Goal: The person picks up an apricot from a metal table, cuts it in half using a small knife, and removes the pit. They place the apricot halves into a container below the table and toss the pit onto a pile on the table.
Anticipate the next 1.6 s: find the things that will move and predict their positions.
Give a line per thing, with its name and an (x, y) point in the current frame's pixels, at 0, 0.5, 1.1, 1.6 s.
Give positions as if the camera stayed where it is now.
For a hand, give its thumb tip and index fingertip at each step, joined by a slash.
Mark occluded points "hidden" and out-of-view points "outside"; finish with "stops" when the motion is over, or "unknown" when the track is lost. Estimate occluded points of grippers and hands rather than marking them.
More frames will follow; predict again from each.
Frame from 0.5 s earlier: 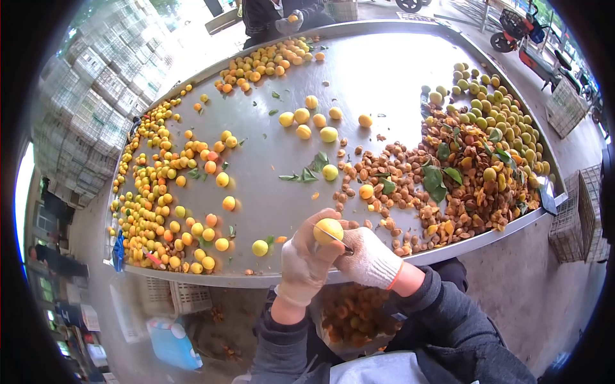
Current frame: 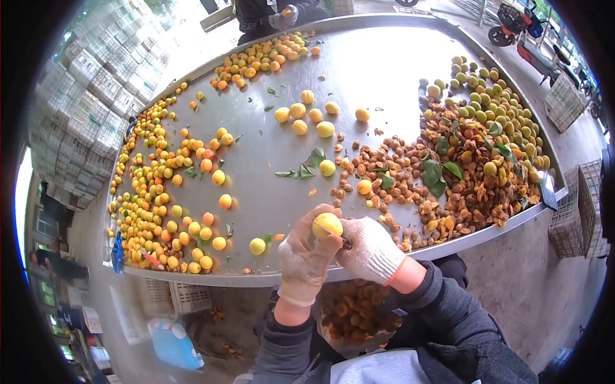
yellow apricot: (327, 227) (322, 224) outside hidden
small knife: (340, 239) (335, 229) outside outside
left hand: (340, 237)/(325, 206) (344, 235)/(319, 206) outside unknown
right hand: (337, 246)/(326, 235) (326, 248)/(321, 242) outside outside

